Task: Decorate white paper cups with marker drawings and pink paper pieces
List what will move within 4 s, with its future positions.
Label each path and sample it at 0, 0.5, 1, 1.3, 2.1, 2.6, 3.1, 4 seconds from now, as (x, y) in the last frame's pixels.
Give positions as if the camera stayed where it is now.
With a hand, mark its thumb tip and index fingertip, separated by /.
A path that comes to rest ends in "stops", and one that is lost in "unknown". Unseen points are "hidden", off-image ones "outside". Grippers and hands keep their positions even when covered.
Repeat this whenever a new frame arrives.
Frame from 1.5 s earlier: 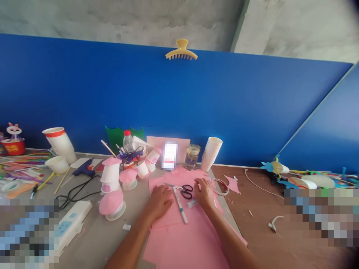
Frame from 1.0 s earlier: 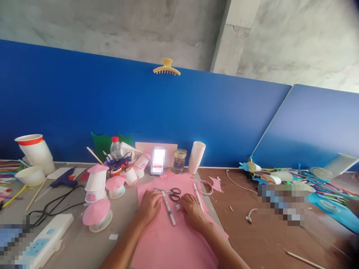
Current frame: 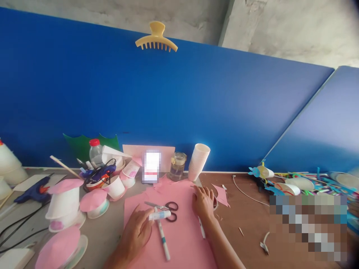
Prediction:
white glue stick: (160, 215) (156, 209) (157, 210) (158, 212) (158, 212) (159, 213) stops
small glue stick cap: hidden (181, 196) (172, 205) (170, 207) (170, 207) (170, 208) (167, 211) (167, 211)
left hand: (150, 221)/(154, 211) (148, 214)/(150, 206) (148, 215)/(150, 207) (151, 216)/(153, 209) (151, 216)/(153, 211) (151, 217)/(152, 219) (148, 215)/(145, 227) (152, 222)/(155, 222)
right hand: (197, 194)/(192, 186) (186, 191)/(181, 190) (173, 203)/(172, 200) (170, 206)/(169, 203) (170, 208)/(170, 204) (170, 209)/(170, 205) (166, 213)/(167, 211) (167, 211)/(167, 213)

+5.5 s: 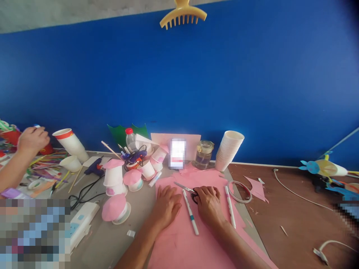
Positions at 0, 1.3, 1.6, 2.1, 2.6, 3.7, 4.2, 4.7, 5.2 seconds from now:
black-handled scissors: (190, 191) (197, 199) (198, 198) (201, 197) (204, 196) (204, 196) (208, 192) (210, 192) (212, 189)
pink paper sheet with round cutout: (185, 221) (185, 221) (185, 223) (187, 218) (189, 220) (192, 220) (191, 210) (192, 211) (186, 205)
left hand: (177, 203)/(182, 198) (178, 204)/(175, 201) (179, 203)/(174, 198) (175, 199)/(176, 197) (174, 199)/(176, 192) (180, 204)/(184, 191) (177, 195)/(179, 191) (180, 200)/(184, 206) (165, 189)/(172, 196)
right hand: (201, 196)/(195, 194) (208, 205)/(201, 199) (208, 205)/(201, 200) (211, 203)/(204, 195) (211, 201)/(205, 197) (211, 200)/(206, 197) (214, 198)/(211, 194) (213, 196)/(212, 193) (217, 196)/(215, 193)

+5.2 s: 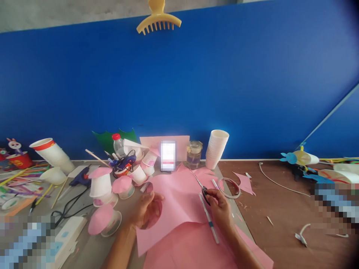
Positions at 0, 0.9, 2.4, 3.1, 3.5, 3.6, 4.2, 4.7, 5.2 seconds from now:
black-handled scissors: (203, 188) (193, 193) (224, 185) (221, 189) (197, 195) (188, 200) (204, 186) (197, 188) (200, 188)
white marker with teal band: (209, 220) (209, 220) (209, 220) (209, 220) (209, 220) (209, 220) (209, 220) (164, 242) (150, 225)
white marker with pink band: (216, 187) (216, 187) (216, 187) (208, 199) (202, 207) (194, 213) (182, 227) (168, 242) (151, 226)
thin tape ring: (229, 188) (229, 188) (229, 188) (230, 188) (208, 195) (200, 200) stops
pink paper sheet with round cutout: (176, 208) (166, 222) (182, 226) stops
left hand: (156, 194)/(163, 200) (164, 206)/(169, 216) (157, 209)/(172, 199) (163, 207)/(173, 199) (165, 202)/(173, 196) (166, 202)/(174, 196) (171, 204)/(176, 201) (182, 226)/(179, 225) (158, 199)/(160, 201)
right hand: (208, 195)/(206, 192) (207, 198)/(205, 196) (227, 190)/(225, 189) (226, 194)/(225, 191) (208, 203)/(207, 200) (203, 207)/(200, 203) (211, 197)/(207, 191) (201, 205)/(197, 198) (197, 210)/(191, 207)

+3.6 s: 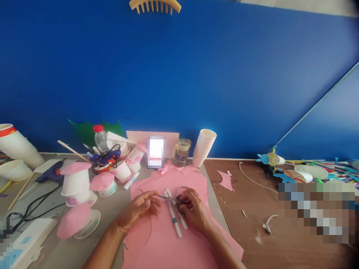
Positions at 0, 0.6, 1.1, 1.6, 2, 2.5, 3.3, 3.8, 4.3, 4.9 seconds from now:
black-handled scissors: (174, 200) (192, 185) (189, 184) (186, 174) stops
white marker with teal band: (173, 216) (173, 216) (146, 241) (132, 220) (124, 207) stops
white marker with pink band: (178, 211) (165, 225) (150, 241) (133, 225) (132, 214) (131, 201) stops
thin tape ring: (184, 197) (184, 198) (182, 198) (182, 197) (178, 192) (183, 189) (182, 193) (177, 188) (174, 199) (160, 217)
pink paper sheet with round cutout: (165, 226) (165, 226) (165, 226) (165, 226) (166, 227) (168, 228) (167, 230) (168, 226) (168, 223) (173, 210)
left hand: (150, 201)/(159, 194) (156, 202)/(160, 199) (165, 223)/(162, 223) (142, 197)/(144, 199) (153, 220)/(158, 200) (156, 221)/(161, 211) (162, 225)/(162, 213) (165, 228)/(167, 207) (162, 216)/(163, 200) (148, 197)/(153, 188)
right hand: (187, 204)/(184, 201) (195, 194)/(192, 189) (185, 202)/(181, 195) (181, 207)/(175, 204) (186, 201)/(179, 200) (190, 198)/(185, 196) (179, 205)/(175, 196) (176, 195)/(170, 193) (182, 211)/(173, 213) (170, 227)/(161, 233)

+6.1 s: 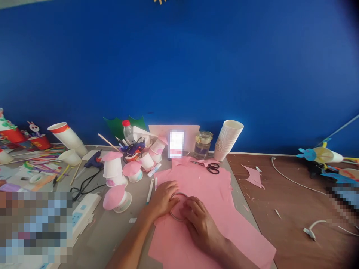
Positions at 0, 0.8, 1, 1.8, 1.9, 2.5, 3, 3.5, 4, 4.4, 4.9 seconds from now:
left hand: (178, 198)/(181, 190) (180, 215)/(184, 189) (174, 192)/(176, 181) (169, 187)/(176, 184) stops
right hand: (190, 217)/(182, 215) (188, 215)/(185, 201) (188, 215)/(185, 200) (184, 222)/(183, 199) (184, 222)/(184, 199) (183, 218)/(181, 195) (186, 211)/(185, 189) (181, 216)/(180, 195) (179, 220)/(177, 197) stops

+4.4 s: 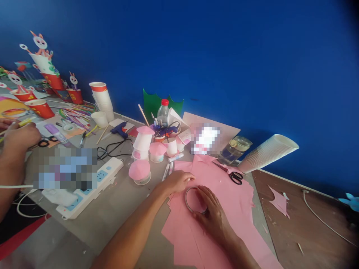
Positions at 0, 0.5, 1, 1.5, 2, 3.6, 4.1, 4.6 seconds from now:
white marker with pink band: (171, 170) (171, 170) (171, 170) (171, 170) (171, 170) (171, 170) (171, 170) (193, 172)
left hand: (188, 179)/(197, 180) (189, 179)/(197, 180) (190, 180)/(197, 180) (192, 183)/(196, 181) (203, 189)/(209, 189) (216, 226)/(216, 204) unknown
right hand: (194, 211)/(197, 190) (194, 210)/(196, 191) (194, 210)/(196, 191) (194, 211)/(196, 192) (192, 211)/(195, 193) (233, 194)/(222, 181) (178, 180)/(175, 175) (193, 172)/(190, 161)

